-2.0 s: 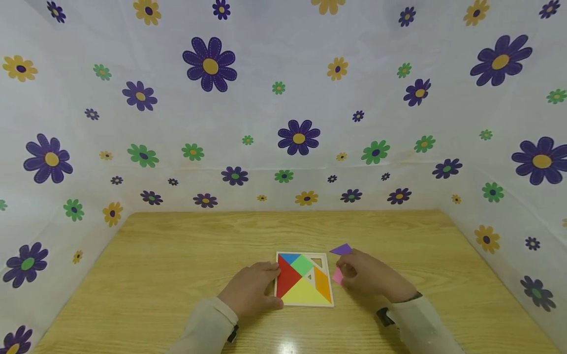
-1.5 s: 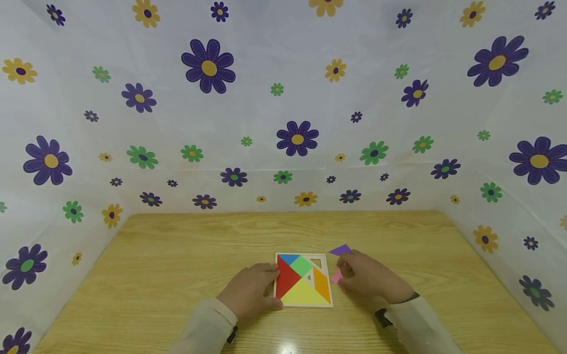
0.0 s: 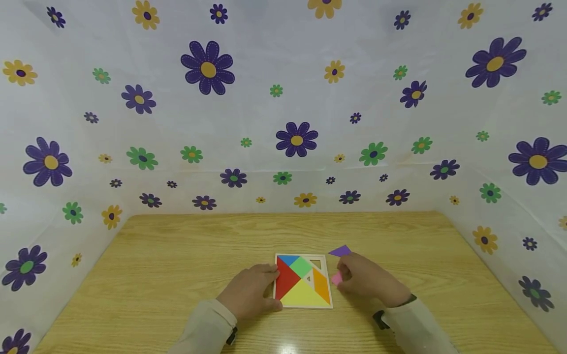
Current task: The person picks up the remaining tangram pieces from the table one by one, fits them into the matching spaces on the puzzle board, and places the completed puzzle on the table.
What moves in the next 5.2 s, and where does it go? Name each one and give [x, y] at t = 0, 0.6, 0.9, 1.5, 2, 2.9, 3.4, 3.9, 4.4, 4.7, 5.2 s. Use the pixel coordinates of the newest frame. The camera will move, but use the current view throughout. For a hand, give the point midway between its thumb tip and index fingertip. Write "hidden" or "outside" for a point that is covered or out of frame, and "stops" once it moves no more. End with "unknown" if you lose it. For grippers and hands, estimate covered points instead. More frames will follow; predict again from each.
small pink triangle tangram piece: [337, 279] [339, 277] [340, 277] [347, 273] [341, 252] [311, 273] [308, 278] [307, 280] [308, 279] [307, 274] [305, 275]
right hand: [338, 276] [340, 274] [341, 272] [347, 262] [340, 247] [311, 263] [308, 268] [307, 268] [309, 269] [308, 274] [305, 272]

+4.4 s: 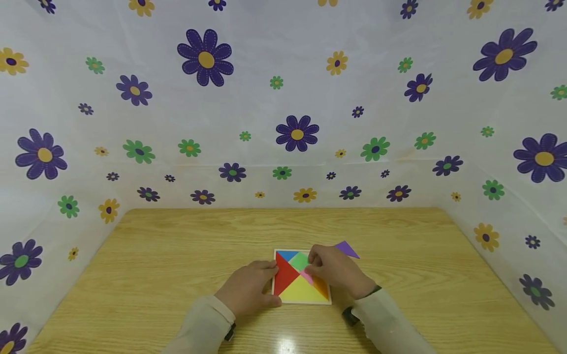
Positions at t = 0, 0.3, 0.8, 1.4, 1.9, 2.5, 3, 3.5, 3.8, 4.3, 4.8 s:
right hand: [309, 265] [307, 271] [304, 269] [311, 273] [308, 266] [309, 269] [309, 270] [313, 268] [318, 272] [339, 246] [339, 252]

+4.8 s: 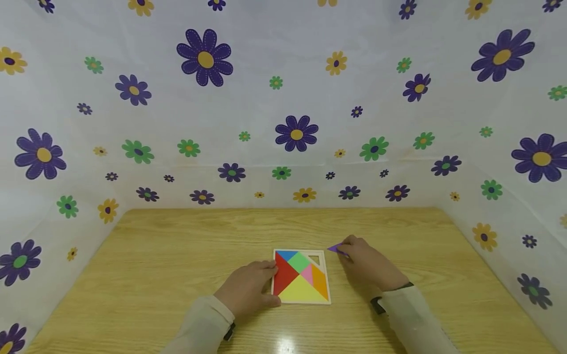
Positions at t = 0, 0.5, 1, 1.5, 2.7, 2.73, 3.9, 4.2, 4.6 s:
purple triangle tangram piece: [338, 250] [339, 251] [341, 251] [341, 252] [343, 256] [343, 256] [342, 263] [340, 258] [328, 248]

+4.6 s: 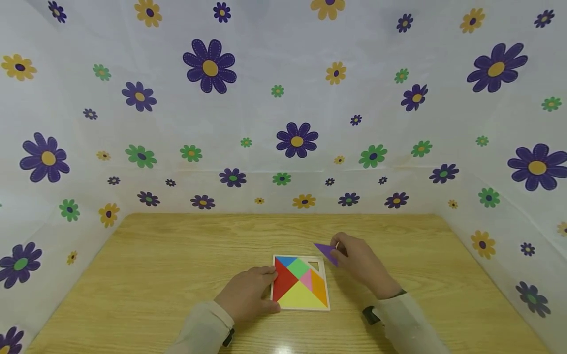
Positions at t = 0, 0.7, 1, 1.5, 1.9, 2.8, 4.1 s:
purple triangle tangram piece: [328, 253] [314, 261] stops
right hand: [331, 249] [316, 253] [315, 255] [315, 260] [322, 267] [324, 281] [322, 279]

